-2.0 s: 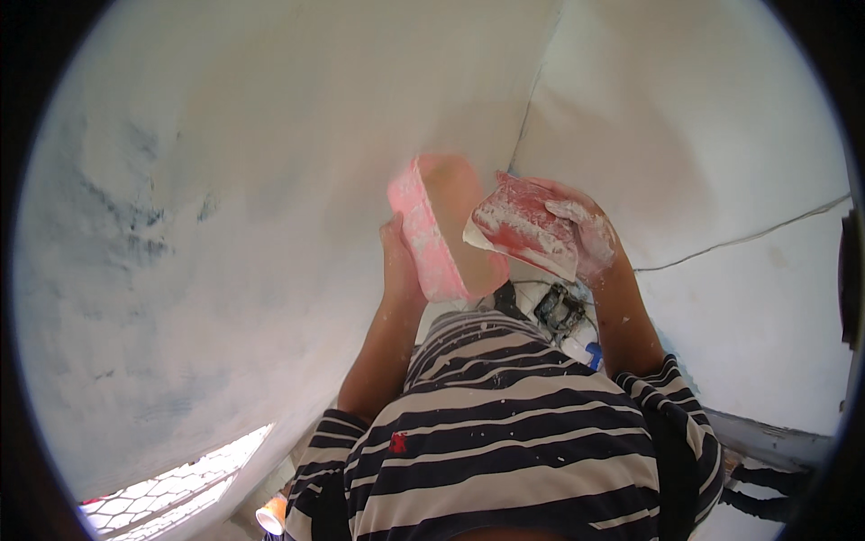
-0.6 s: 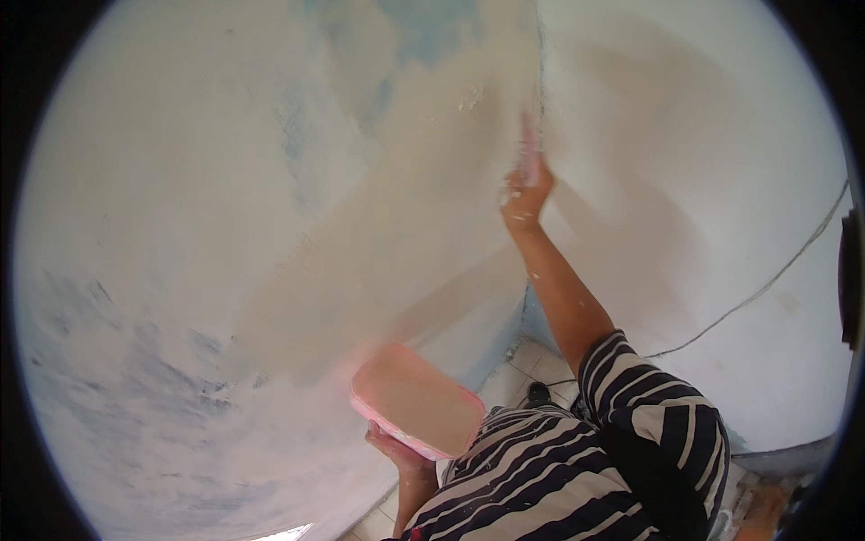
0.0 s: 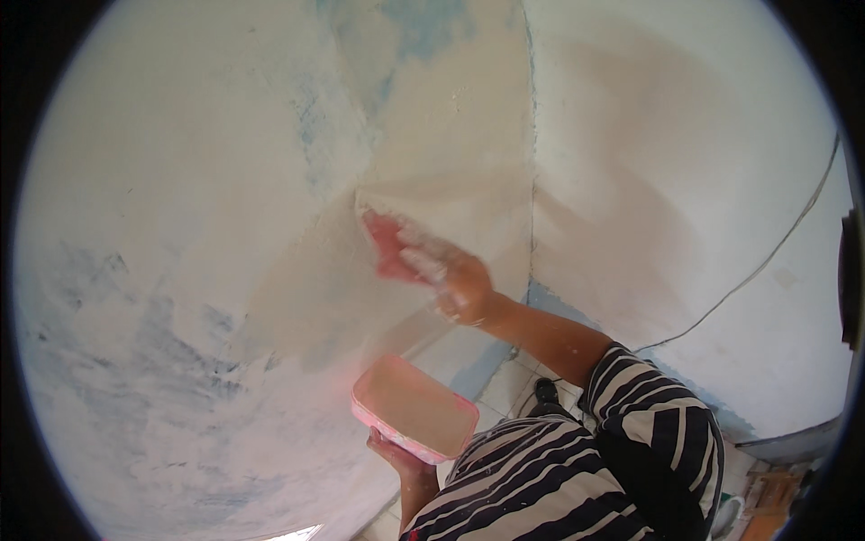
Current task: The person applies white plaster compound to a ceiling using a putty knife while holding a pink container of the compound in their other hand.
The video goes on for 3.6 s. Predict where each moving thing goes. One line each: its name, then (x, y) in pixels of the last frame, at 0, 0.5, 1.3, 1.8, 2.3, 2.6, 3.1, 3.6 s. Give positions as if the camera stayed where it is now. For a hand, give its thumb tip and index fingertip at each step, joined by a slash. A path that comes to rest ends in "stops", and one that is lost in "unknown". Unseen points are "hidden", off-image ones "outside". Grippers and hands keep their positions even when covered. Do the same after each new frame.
pink plastic container: (414, 408) (414, 415) (426, 416) (425, 419) (426, 420) (427, 420) (419, 426) (427, 425)
red plastic putty knife: (396, 245) (503, 191) (514, 196) (503, 172) (448, 209) (542, 164) (467, 186) (424, 271)
left hand: (368, 428)/(384, 402) (371, 432)/(386, 406) (381, 429)/(398, 406) (378, 433)/(393, 408) (379, 433)/(395, 408) (379, 433)/(397, 409) (375, 440)/(392, 416) (383, 437)/(398, 413)
right hand: (437, 260)/(410, 228) (481, 220)/(477, 192) (499, 237)/(499, 204) (457, 268)/(446, 243) (474, 240)/(468, 221) (511, 190)/(508, 170) (476, 236)/(467, 216) (460, 290)/(447, 267)

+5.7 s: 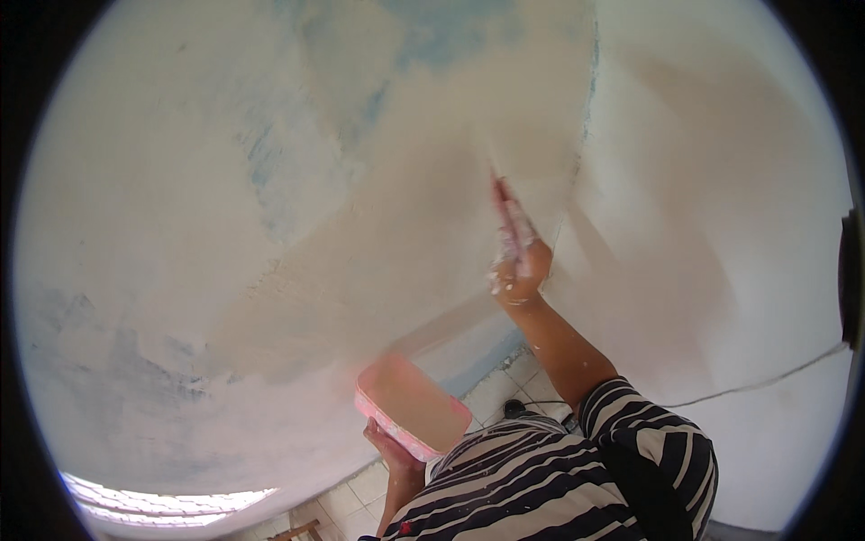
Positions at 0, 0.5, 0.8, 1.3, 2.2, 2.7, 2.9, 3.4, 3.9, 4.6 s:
pink plastic container: (412, 407) (392, 414) (378, 426) (384, 426) (387, 421) (383, 420) (386, 421) (389, 416) (390, 412) (459, 347)
red plastic putty knife: (506, 204) (376, 272) (465, 267) (552, 185) (386, 329) (368, 271) (602, 103) (567, 105) (501, 133) (506, 348)
left hand: (367, 419)/(387, 395) (353, 429)/(369, 406) (343, 440)/(357, 416) (344, 436)/(362, 414) (346, 426)/(367, 408) (347, 428)/(365, 408) (347, 430)/(366, 409) (350, 430)/(365, 406) (352, 419)/(367, 400) (403, 348)/(437, 322)
right hand: (506, 236)/(506, 196) (394, 318)/(371, 294) (404, 323)/(392, 304) (482, 269)/(477, 242) (400, 346)/(387, 334) (423, 263)/(402, 232) (565, 138)/(569, 100) (533, 157)/(542, 117) (522, 172)/(508, 143) (560, 364)/(522, 353)

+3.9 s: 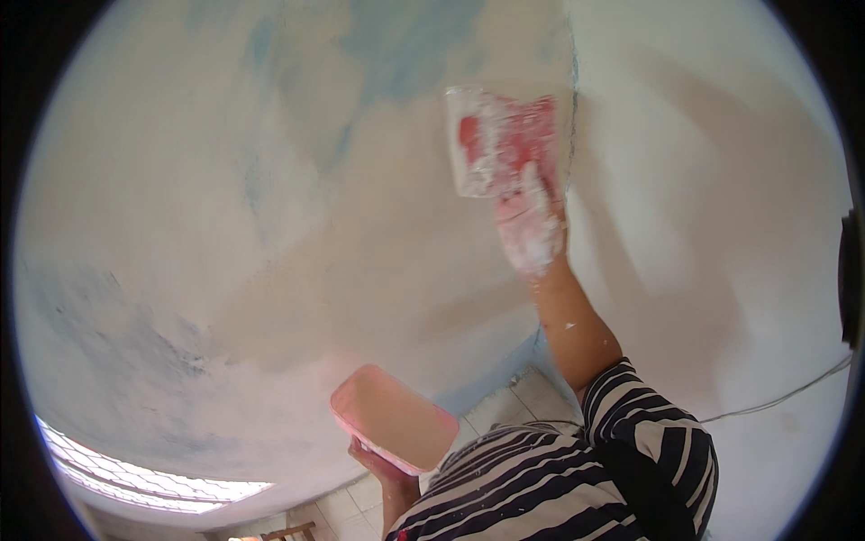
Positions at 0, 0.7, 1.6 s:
pink plastic container: (393, 421) (462, 353) (475, 357)
red plastic putty knife: (501, 142) (509, 349) (524, 353)
left hand: (354, 427)/(369, 408) (406, 354)/(440, 328) (424, 352)/(450, 332)
right hand: (521, 179)/(508, 151) (563, 363)/(526, 354) (574, 367)/(546, 348)

